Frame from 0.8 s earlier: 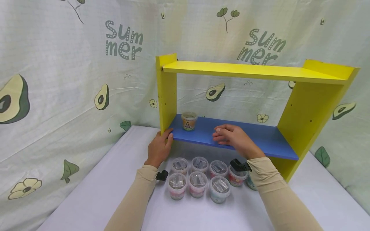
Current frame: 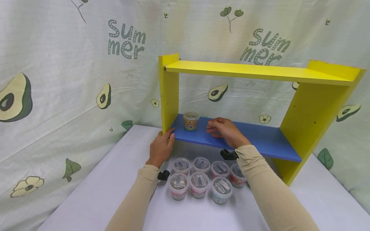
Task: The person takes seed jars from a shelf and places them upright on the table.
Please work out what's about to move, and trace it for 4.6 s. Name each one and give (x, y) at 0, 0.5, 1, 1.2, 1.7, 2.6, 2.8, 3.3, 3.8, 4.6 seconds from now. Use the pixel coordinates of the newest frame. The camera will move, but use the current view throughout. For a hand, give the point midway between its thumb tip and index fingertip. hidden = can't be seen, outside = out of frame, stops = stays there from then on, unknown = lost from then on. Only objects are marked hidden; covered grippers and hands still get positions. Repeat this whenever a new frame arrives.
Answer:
clear lidded seed jar with orange-yellow label: (191, 121) (191, 121) (191, 121) (192, 121) (192, 122) (192, 122) (193, 123) (200, 122) (212, 125) (228, 137)
right hand: (210, 123) (204, 121) (198, 119) (196, 119) (194, 119) (194, 120) (196, 120) (203, 119) (215, 122) (232, 138)

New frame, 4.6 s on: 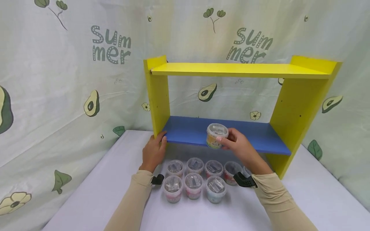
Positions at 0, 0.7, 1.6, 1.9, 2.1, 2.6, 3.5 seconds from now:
clear lidded seed jar with orange-yellow label: (217, 136) (228, 144) (237, 167) (236, 174) (237, 176) (239, 185) (237, 190)
right hand: (220, 137) (233, 145) (243, 168) (241, 175) (242, 176) (245, 186) (243, 191)

